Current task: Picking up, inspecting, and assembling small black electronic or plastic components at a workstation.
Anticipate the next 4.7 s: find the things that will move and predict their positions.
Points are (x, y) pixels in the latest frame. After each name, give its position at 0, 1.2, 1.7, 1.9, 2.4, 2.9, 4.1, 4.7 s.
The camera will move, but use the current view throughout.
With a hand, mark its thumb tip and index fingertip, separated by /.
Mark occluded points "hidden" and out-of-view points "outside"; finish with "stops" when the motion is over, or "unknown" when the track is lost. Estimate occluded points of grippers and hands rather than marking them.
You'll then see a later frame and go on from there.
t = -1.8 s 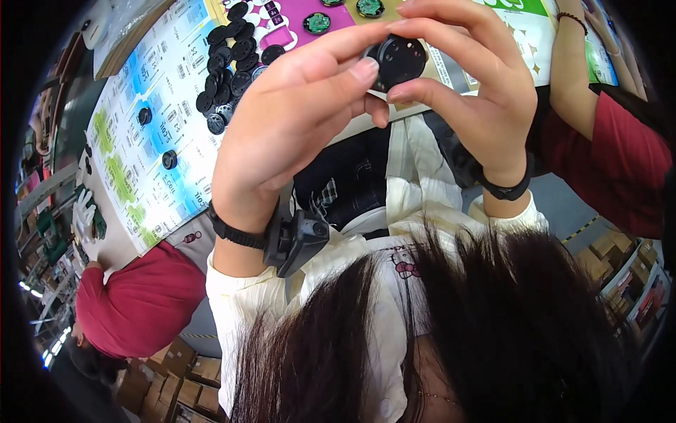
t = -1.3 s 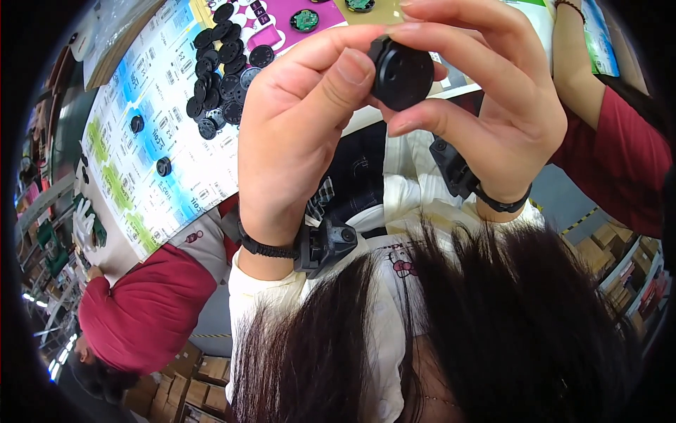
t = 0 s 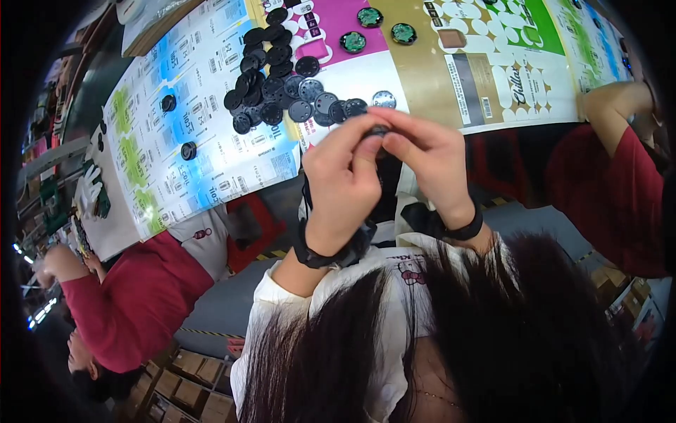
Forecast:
round black housing with green circuit board: (376, 133) (173, 152) hidden hidden hidden hidden hidden hidden
round black cover: (377, 129) (173, 150) hidden hidden hidden hidden hidden hidden
round black housing with green circuit board: (353, 42) (384, 41) (433, 83) (431, 89) (430, 109) (434, 115) (171, 131) (172, 144)
round black cover: hidden (453, 65) (454, 89) (457, 94) (448, 114) (447, 120) (172, 129) (172, 143)
left hand: (373, 135)/(376, 124) (383, 43)/(376, 28) (431, 83)/(433, 54) (433, 91)/(432, 60) (413, 108)/(416, 59) (409, 113)/(417, 63) (179, 131)/(170, 117) (233, 122)/(201, 101)
right hand: (381, 140)/(373, 110) (457, 64)/(459, 51) (466, 84)/(468, 60) (463, 93)/(466, 61) (437, 143)/(442, 85) (437, 145)/(441, 76) (438, 46)/outside (391, 19)/outside

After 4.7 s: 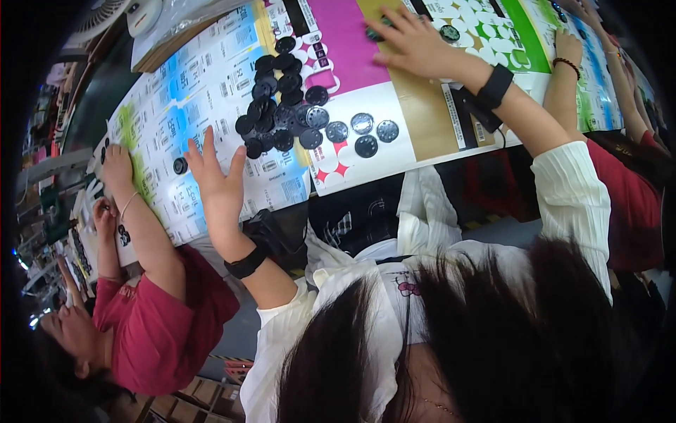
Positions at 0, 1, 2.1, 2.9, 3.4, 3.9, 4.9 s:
round black housing with green circuit board: hidden (327, 99) (424, 131) (439, 147) (431, 144) (427, 152) (432, 158)
round black cover: (362, 124) (400, 110) (441, 125) (447, 149) (442, 150) (429, 148) (443, 164)
left hand: (245, 146)/(214, 125) (330, 100)/(322, 85) (422, 128)/(414, 96) (389, 138)/(398, 101) (413, 137)/(417, 107) (417, 148)/(417, 120) (430, 173)/(427, 117)
right hand: (387, 52)/(376, 20) (413, 110)/(402, 96) (438, 147)/(440, 101) unknown

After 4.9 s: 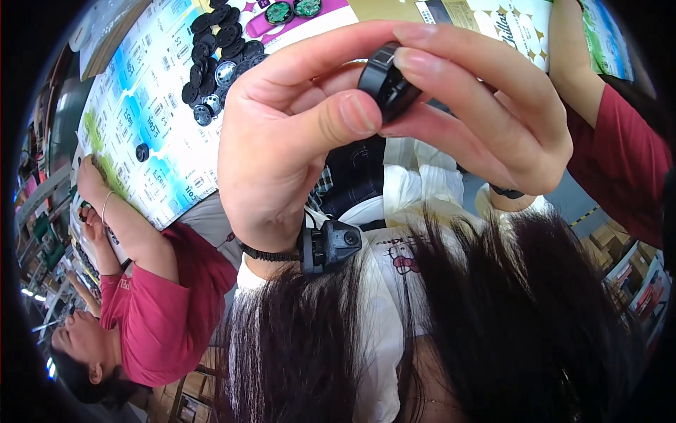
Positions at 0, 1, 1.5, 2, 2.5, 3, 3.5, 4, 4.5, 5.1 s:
round black housing with green circuit board: (380, 80) (365, 76) (359, 69) (353, 87) (166, 143) (155, 156) (155, 156) (155, 156) (155, 156) hidden
round black cover: (400, 87) (391, 80) (376, 73) (353, 77) (166, 141) (155, 155) (155, 155) (155, 155) (155, 155) hidden
round black housing with green circuit board: (279, 14) (279, 14) (279, 14) (279, 14) (279, 14) (279, 14) outside (347, 26) (371, 54) (365, 54)
round black cover: (352, 56) (352, 56) (352, 56) (352, 56) (352, 56) (351, 42) (417, 30) (395, 29) (399, 59) (391, 58)
left hand: (377, 108)/(383, 27) (346, 95)/(358, 33) (326, 63)/(360, 36) (359, 87)/(363, 54) (170, 136)/(167, 120) (221, 68)/(197, 49) (291, 11)/outside (359, 27)/outside (316, 53)/outside (322, 46)/(346, 2)
right hand: (404, 103)/(413, 50) (404, 108)/(384, 37) (402, 103)/(389, 36) (360, 113)/(353, 55) (391, 52)/(379, 23) (378, 52)/(350, 39) (429, 36)/outside (405, 65)/outside (415, 105)/(409, 22) (434, 86)/(430, 18)

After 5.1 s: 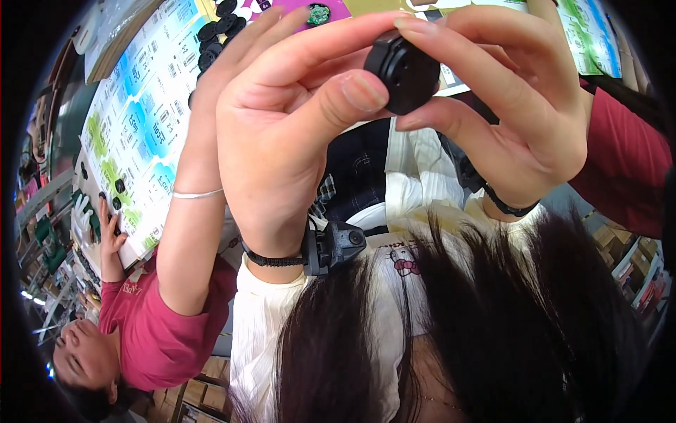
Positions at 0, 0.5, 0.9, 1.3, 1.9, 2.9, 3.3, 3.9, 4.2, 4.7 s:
round black housing with green circuit board: (386, 70) (397, 84) (266, 76) (205, 107) (157, 140) stops
round black cover: (411, 75) (399, 76) (267, 71) (205, 104) (157, 138) stops
round black housing with green circuit board: hidden hidden hidden hidden hidden (345, 33) (368, 43) (366, 65) (376, 74) (380, 91)
round black cover: (341, 86) (341, 86) (341, 86) (338, 86) (424, 69) (437, 70) (438, 68) (396, 74) (404, 79) (405, 100)
left hand: (352, 61)/(363, 18) (392, 88)/(395, 52) (260, 73)/(264, 54) (170, 127)/(154, 113) outside (351, 37)/(350, 20) (366, 48)/(363, 19) (383, 67)/(360, 32) (348, 74)/(347, 32) (364, 105)/(371, 41)
right hand: (443, 98)/(441, 36) (415, 90)/(402, 44) (373, 85)/(366, 53) (343, 94)/(334, 67) (436, 85)/(429, 69) (443, 68)/(439, 47) (441, 63)/(442, 25) (408, 98)/(400, 42) (409, 106)/(401, 36) (413, 138)/(400, 57)

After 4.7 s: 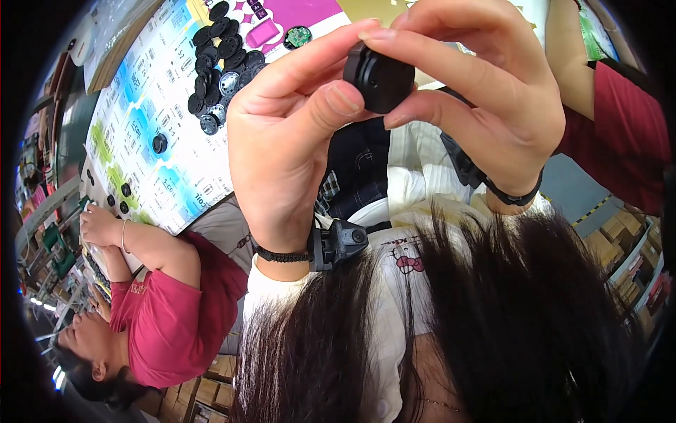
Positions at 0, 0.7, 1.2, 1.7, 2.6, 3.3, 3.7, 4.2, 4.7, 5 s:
round black housing with green circuit board: (365, 76) (334, 91) (237, 112) (229, 161) hidden hidden hidden hidden (169, 167) (169, 167)
round black cover: (388, 79) (338, 83) (247, 98) (238, 145) hidden hidden hidden hidden (169, 166) (169, 166)
round black housing with green circuit board: (326, 72) (326, 72) hidden hidden hidden (341, 80) (374, 51) (436, 68) (409, 70) (373, 62)
round black cover: hidden hidden hidden hidden hidden (374, 21) (424, 29) (474, 61) (452, 57) (436, 59)
left hand: (344, 89)/(356, 28) (344, 92)/(343, 68) (261, 106)/(245, 80) (275, 148)/(239, 122) (193, 144)/(158, 153) (346, 81)/(341, 67) (380, 48)/(366, 22) (433, 62)/(433, 38) (416, 59)/(408, 35) (371, 64)/(373, 28)
right hand: (406, 124)/(381, 38) (352, 106)/(335, 64) (284, 111)/(252, 62) (294, 143)/(245, 94) (234, 73)/(225, 65) (426, 38)/(409, 11) (443, 64)/(433, 39) (456, 96)/(466, 81) (450, 80)/(446, 35) (432, 89)/(431, 33)

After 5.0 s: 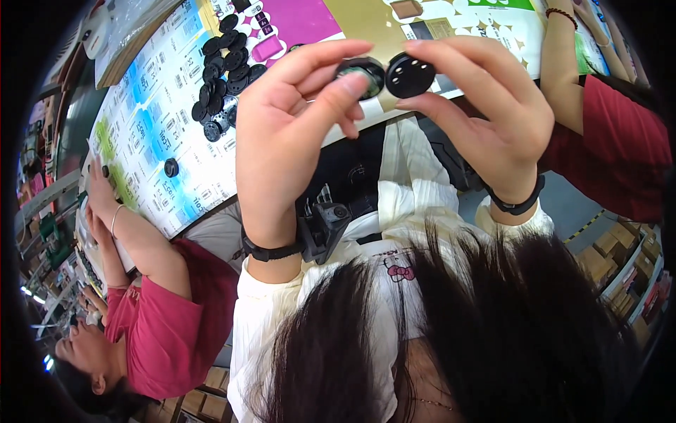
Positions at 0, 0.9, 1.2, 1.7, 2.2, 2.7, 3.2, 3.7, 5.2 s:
round black housing with green circuit board: (359, 78) (361, 70) (358, 72) (358, 67) (348, 67) (153, 131) (169, 170) stops
round black cover: (410, 75) (380, 73) (376, 75) (376, 69) (346, 59) (150, 130) (169, 168) stops
round black housing with green circuit board: hidden hidden hidden hidden hidden outside outside (288, 36) (364, 60)
round black cover: hidden hidden hidden hidden hidden hidden (271, 82) (312, 56) (376, 51)
left hand: (361, 80)/(365, 48) (325, 90)/(333, 37) (350, 92)/(353, 35) (361, 81)/(355, 36) (351, 73)/(349, 43) (162, 129)/(154, 116) (198, 100)/(183, 84) (275, 32)/(268, 19) (319, 36)/(355, 9)
right hand: (415, 103)/(412, 53) (399, 117)/(398, 41) (386, 111)/(381, 34) (396, 98)/(381, 41) (364, 85)/(346, 40) outside (283, 82)/(263, 67) (329, 50)/(319, 32) (391, 88)/(362, 5)

